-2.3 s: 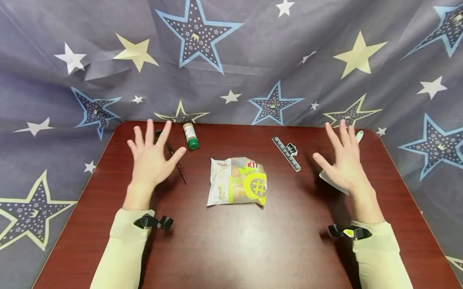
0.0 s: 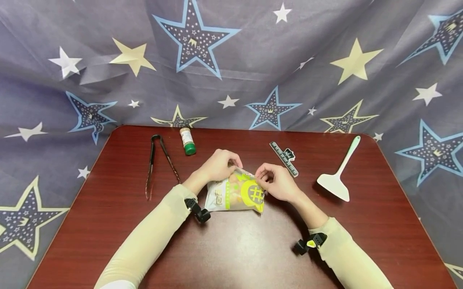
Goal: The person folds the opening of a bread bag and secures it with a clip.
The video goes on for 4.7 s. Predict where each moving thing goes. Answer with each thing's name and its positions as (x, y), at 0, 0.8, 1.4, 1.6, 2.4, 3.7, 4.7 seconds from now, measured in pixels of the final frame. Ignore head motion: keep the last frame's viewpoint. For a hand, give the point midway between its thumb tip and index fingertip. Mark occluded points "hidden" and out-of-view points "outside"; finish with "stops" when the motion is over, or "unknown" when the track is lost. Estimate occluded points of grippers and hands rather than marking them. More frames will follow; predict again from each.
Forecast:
right hand: (252, 179) (252, 181) (250, 183) (250, 182) (269, 156) (283, 154) (279, 159)

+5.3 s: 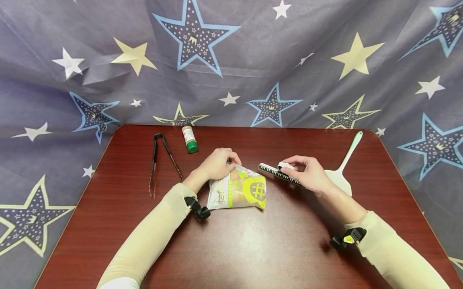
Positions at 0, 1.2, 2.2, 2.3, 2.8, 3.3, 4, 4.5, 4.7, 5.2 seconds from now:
piano-key bag clip: (281, 173) (280, 182) (277, 185) stops
left hand: (234, 165) (234, 165) (233, 165) (234, 165) (233, 165) (234, 164) (223, 177) (223, 184) stops
right hand: (276, 168) (278, 172) (272, 175) stops

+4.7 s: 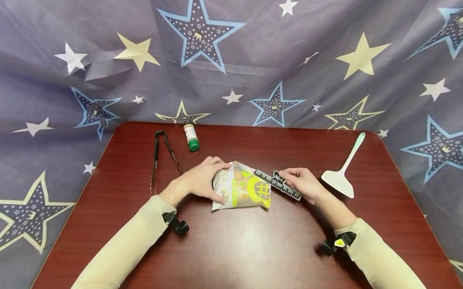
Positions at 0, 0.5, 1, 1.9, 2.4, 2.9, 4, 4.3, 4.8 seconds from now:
piano-key bag clip: (278, 183) (278, 183) (276, 183) (271, 179) (268, 177) (266, 176) (262, 174) (261, 173) (258, 173)
right hand: (272, 175) (272, 176) (269, 176) (266, 172) (262, 169) (262, 169) (257, 167) (256, 166) (253, 165)

